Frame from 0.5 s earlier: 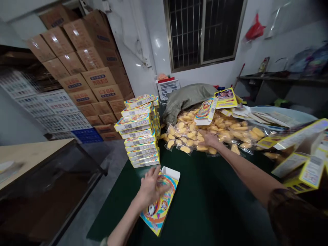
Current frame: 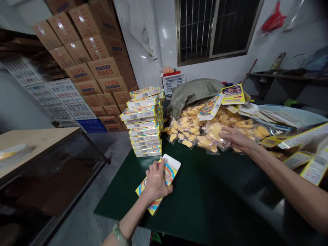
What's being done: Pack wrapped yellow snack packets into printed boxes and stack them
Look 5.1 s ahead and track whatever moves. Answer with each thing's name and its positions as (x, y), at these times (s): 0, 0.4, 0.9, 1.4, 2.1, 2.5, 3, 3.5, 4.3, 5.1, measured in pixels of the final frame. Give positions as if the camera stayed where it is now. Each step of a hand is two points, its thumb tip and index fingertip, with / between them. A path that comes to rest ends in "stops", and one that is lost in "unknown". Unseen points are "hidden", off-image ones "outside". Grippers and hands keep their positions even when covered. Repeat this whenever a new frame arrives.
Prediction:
yellow printed snack box: (158, 184) (176, 177) (181, 183) (181, 181) (177, 176) (175, 181) (179, 175) (182, 176) (173, 191) (175, 194)
bunch of wrapped yellow snacks: (216, 133) (216, 166) (201, 165) hidden hidden hidden hidden hidden hidden hidden
wrapped yellow snack packet: hidden hidden hidden hidden hidden (204, 141) (205, 137) (190, 155) hidden hidden
left hand: (169, 186)/(164, 159) (182, 191)/(186, 160) (192, 197)/(195, 164) (194, 190)/(188, 164) (189, 183)/(164, 168) (190, 188)/(161, 175) (192, 180)/(170, 166) (194, 180)/(176, 164) (161, 174)/(159, 169) (161, 178)/(163, 179)
right hand: (217, 134)/(215, 130) (221, 169)/(210, 166) (197, 163)/(201, 161) (193, 173)/(193, 178) (216, 149)/(214, 148) (213, 146)/(210, 146) (214, 133)/(219, 135) (204, 151)/(208, 158) (184, 177)/(180, 183) (185, 180)/(184, 176)

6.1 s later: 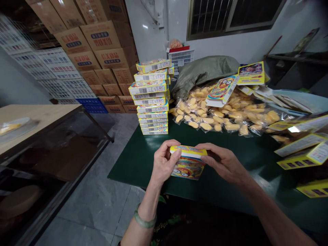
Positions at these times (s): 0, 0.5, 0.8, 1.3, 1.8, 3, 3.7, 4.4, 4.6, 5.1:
yellow printed snack box: (188, 163) (191, 168) (192, 169) (191, 171) (192, 170) (191, 157) (189, 157) (191, 156) (191, 155) (192, 158)
left hand: (182, 151)/(180, 147) (181, 156)/(183, 156) (183, 164)/(187, 164) (183, 163)/(185, 164) (189, 171)/(184, 165) (194, 156)/(185, 150) (192, 155)/(188, 149) (192, 160)/(187, 157) (192, 160)/(187, 157) (192, 164)/(194, 155)
right hand: (201, 157)/(194, 151) (207, 159)/(197, 156) (207, 166)/(200, 165) (206, 171)/(201, 163) (203, 170)/(201, 167) outside unknown

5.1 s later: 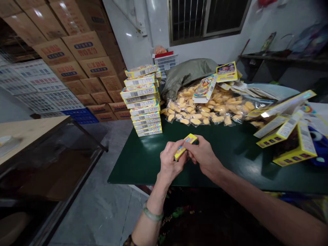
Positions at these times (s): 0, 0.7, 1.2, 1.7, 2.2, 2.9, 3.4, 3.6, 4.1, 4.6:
yellow printed snack box: (185, 148) (181, 152) (147, 140) (137, 82) stops
yellow printed snack box: (286, 106) (286, 106) (286, 106) (286, 106) (286, 102) (197, 144) (166, 152) (167, 153) (175, 151) (173, 152)
bunch of wrapped yellow snacks: hidden hidden hidden hidden hidden hidden (197, 120) (198, 129) (204, 140) (203, 141)
left hand: (185, 152)/(185, 143) (183, 145)/(182, 139) (133, 136)/(128, 132) (126, 76)/(122, 86) (173, 114)/(169, 109) (201, 168)/(193, 127) (170, 161)/(158, 137) (171, 163)/(160, 139) (178, 164)/(168, 140) (177, 166)/(166, 142)
right hand: (181, 141)/(188, 137) (182, 149)/(187, 143) (184, 158)/(182, 154) (184, 161)/(181, 160) (301, 106)/(283, 102) (221, 148)/(208, 145) (189, 124)/(191, 115) (195, 142)/(191, 131) (211, 131)/(216, 134) (212, 133)/(216, 133)

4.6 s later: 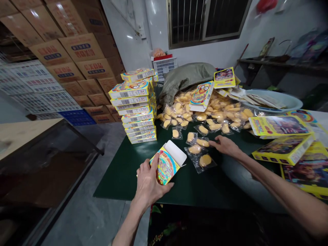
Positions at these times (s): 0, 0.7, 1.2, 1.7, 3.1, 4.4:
yellow printed snack box: (167, 164) (163, 161) (160, 159) (158, 158) (164, 162) (156, 166)
bunch of wrapped yellow snacks: (199, 151) (194, 146) (192, 135) (201, 126) (185, 139) hidden
left hand: (169, 182)/(158, 154) (169, 173)/(156, 150) (166, 174)/(153, 150) (165, 174)/(152, 147) (170, 172)/(165, 150) (174, 171)/(144, 156)
right hand: (208, 143)/(213, 142) (196, 142)/(199, 140) (190, 137)/(189, 130) (198, 124)/(204, 120) (189, 140)/(187, 132) (189, 145)/(189, 136)

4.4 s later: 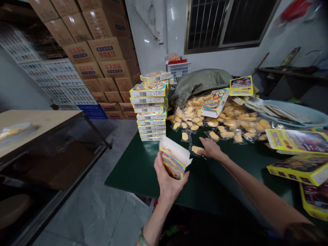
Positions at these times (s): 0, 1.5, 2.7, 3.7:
yellow printed snack box: (173, 161) (166, 168) (173, 166) (173, 166)
left hand: (184, 171)/(157, 152) (154, 156)/(145, 157) (159, 158)/(164, 159) (162, 158)/(166, 158)
right hand: (199, 149)/(200, 140) (193, 154)/(189, 148) (189, 159)/(179, 158) (187, 162)/(179, 156)

